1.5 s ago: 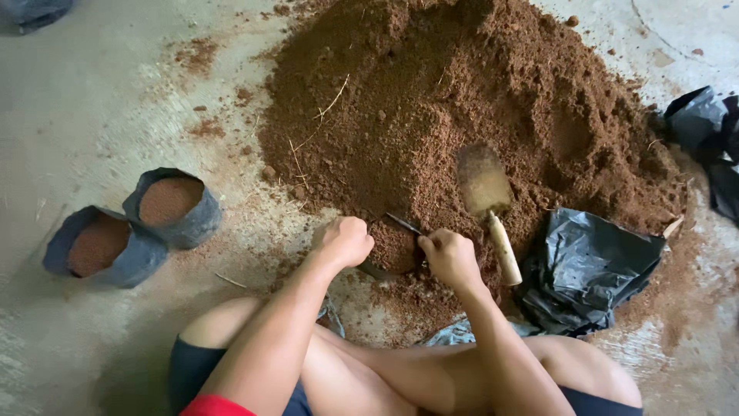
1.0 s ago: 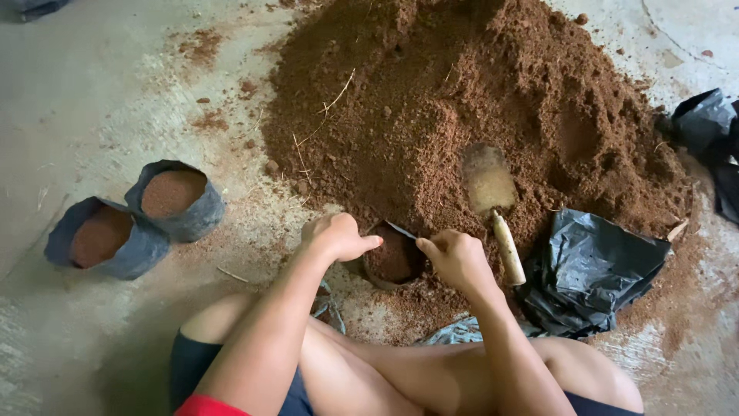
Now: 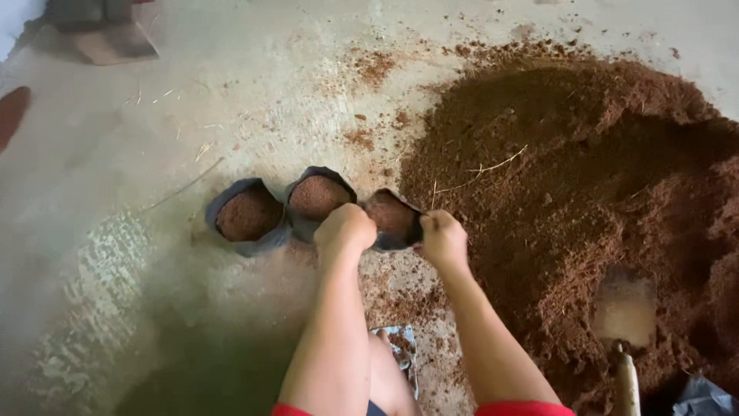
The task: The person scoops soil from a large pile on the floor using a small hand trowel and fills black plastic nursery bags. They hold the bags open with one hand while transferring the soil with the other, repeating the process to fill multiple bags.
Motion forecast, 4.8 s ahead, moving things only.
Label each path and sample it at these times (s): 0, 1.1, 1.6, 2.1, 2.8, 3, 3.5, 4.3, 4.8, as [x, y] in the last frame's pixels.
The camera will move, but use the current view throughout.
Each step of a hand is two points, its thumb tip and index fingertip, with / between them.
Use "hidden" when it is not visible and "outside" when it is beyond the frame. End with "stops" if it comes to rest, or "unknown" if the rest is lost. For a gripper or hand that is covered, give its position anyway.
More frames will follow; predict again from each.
soil-filled black nursery bag: [390, 220] [322, 216] stops
black plastic nursery bag: [669, 367] [669, 367] [642, 338] [659, 362] [546, 347] [534, 344] [538, 349] [547, 365] [551, 383]
left hand: [369, 225]/[361, 232] [377, 258]/[359, 284] [489, 314]/[455, 354] [493, 321]/[460, 325] [491, 297]/[497, 316] [499, 280]/[494, 295] [520, 324]/[509, 313] [485, 332]/[487, 308] [500, 346]/[506, 326]
right hand: [418, 225]/[418, 223] [487, 281]/[494, 263] [662, 328]/[690, 344] [676, 353]/[681, 376] [538, 366]/[535, 360] [521, 368]/[513, 366] [487, 373]/[512, 319] [538, 326]/[545, 316] [534, 330]/[538, 321]

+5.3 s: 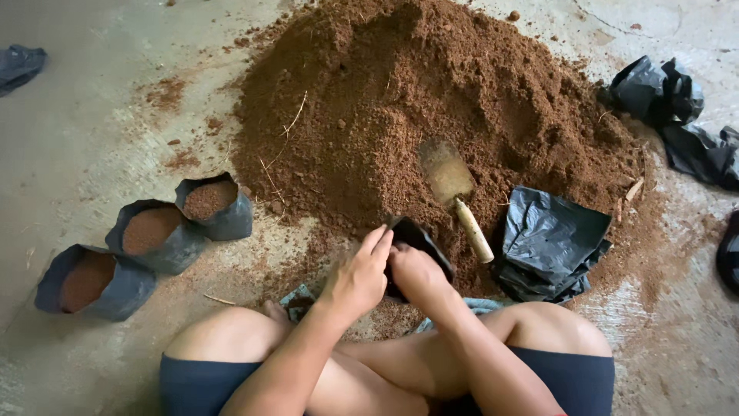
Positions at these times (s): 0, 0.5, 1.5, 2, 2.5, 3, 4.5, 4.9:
black plastic nursery bag: [416, 248] [392, 282] [369, 244] [368, 232] [371, 235] [368, 234] [364, 240] [356, 237]
hand trowel with wooden handle: [456, 201] [456, 201] [459, 211] [473, 168] [499, 157] [534, 179] [417, 212] [374, 215]
left hand: [371, 269]/[388, 233] [368, 276]/[383, 242] [342, 247]/[346, 213] [340, 238]/[345, 206] [343, 241]/[348, 207] [339, 241]/[344, 206] [346, 238]/[349, 206] [320, 244]/[337, 214]
right hand: [393, 261]/[391, 260] [389, 276]/[387, 256] [461, 261]/[475, 244] [508, 182]/[522, 172] [515, 160]/[520, 151] [547, 177]/[557, 171] [425, 222]/[427, 211] [377, 256]/[372, 234]

